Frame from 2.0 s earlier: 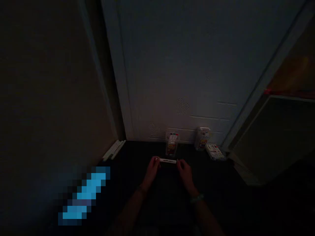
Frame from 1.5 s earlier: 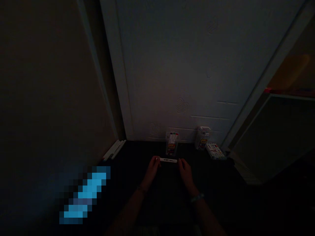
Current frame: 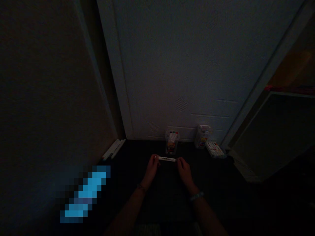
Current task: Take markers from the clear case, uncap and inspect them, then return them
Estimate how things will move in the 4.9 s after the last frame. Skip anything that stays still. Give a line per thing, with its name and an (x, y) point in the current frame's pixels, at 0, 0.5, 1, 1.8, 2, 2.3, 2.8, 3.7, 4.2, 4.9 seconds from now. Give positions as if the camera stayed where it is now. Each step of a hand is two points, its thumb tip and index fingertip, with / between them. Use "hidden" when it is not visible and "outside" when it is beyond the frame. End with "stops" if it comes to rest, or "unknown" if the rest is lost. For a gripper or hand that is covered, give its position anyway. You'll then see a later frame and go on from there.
right hand: (178, 159)/(176, 163) (178, 160)/(176, 163) (179, 160)/(177, 164) (179, 160)/(176, 164) (179, 160)/(177, 163) (179, 159)/(176, 163) (179, 159)/(177, 164) (190, 155)/(177, 159) (181, 157)/(176, 158) (181, 157)/(178, 156)

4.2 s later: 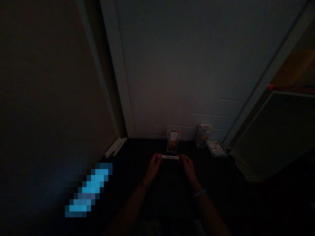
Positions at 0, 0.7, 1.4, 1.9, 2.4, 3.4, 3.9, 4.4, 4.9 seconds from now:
white marker with red end: (170, 157) (170, 157) (170, 158) (171, 157) (171, 158) (170, 158) (164, 156) (170, 163) (171, 163)
left hand: (161, 156)/(163, 157) (162, 155)/(163, 157) (162, 155)/(163, 159) (163, 156)/(164, 158) (163, 156)/(164, 159) (163, 156)/(163, 160) (162, 155)/(164, 153) (172, 166)/(171, 162) (173, 166)/(173, 162)
right hand: (182, 155)/(178, 156) (182, 156)/(180, 154) (182, 156)/(179, 162) (182, 156)/(179, 161) (182, 156)/(179, 160) (182, 156)/(178, 161) (171, 165)/(170, 167) (170, 167)/(169, 163) (170, 169)/(168, 167)

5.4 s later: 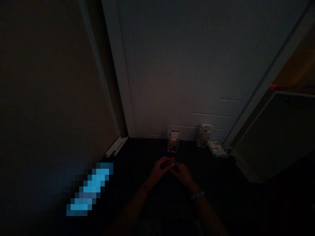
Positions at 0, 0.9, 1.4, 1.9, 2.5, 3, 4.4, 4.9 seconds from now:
white marker with red end: (172, 162) (183, 158) (180, 158) (180, 158) (183, 157) (174, 161) (177, 161) (177, 161)
left hand: (172, 166)/(172, 161) (168, 160)/(170, 156) (166, 160)/(169, 159) (166, 160)/(169, 159) (167, 160)/(169, 159) (167, 160)/(169, 159) (167, 162)/(169, 157) (168, 163)/(170, 160)
right hand: (170, 169)/(169, 167) (175, 161)/(173, 160) (174, 163)/(172, 161) (174, 162)/(172, 161) (176, 161)/(174, 158) (171, 166)/(170, 162) (173, 164)/(171, 162) (173, 164)/(171, 162)

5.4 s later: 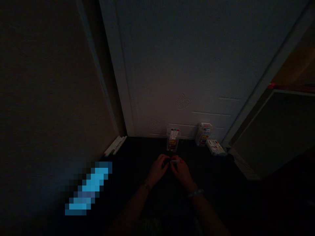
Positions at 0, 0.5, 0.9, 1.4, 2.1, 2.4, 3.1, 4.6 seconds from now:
white marker with red end: (177, 161) (182, 156) (177, 156) (187, 133) hidden hidden hidden hidden
long white marker: (120, 145) (120, 145) (120, 145) (120, 145) (120, 145) (120, 145) (120, 145) (137, 141)
left hand: (169, 164)/(171, 159) (172, 164)/(172, 162) (167, 159)/(168, 167) (168, 159)/(170, 165) (169, 162)/(171, 166) (169, 163)/(171, 165) (166, 159)/(168, 160) (136, 148)/(135, 150)
right hand: (172, 163)/(171, 161) (174, 160)/(173, 158) (189, 153)/(184, 152) (197, 128)/(196, 129) (174, 132)/(178, 133) (176, 131)/(179, 132) (179, 157)/(177, 156) (176, 160)/(173, 159)

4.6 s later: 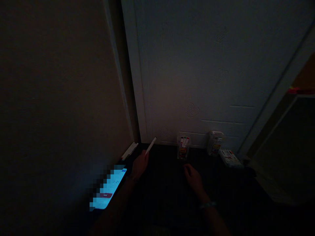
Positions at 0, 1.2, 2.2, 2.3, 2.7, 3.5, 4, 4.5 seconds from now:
long white marker: (150, 147) (180, 168) (181, 168) (181, 167) (181, 164) stops
left hand: (148, 154)/(148, 156) (177, 169)/(179, 170) (174, 166)/(178, 168) (175, 166)/(177, 167) (173, 165)/(175, 162) (170, 163)/(172, 160) (171, 162)/(172, 164) (171, 162)/(172, 164)
right hand: (186, 168)/(183, 167) (191, 164)/(190, 163) (195, 163)/(191, 164) (194, 163)/(192, 163) (195, 163)/(193, 162) (194, 163)/(192, 163) (194, 163)/(191, 165) (196, 163)/(190, 162)

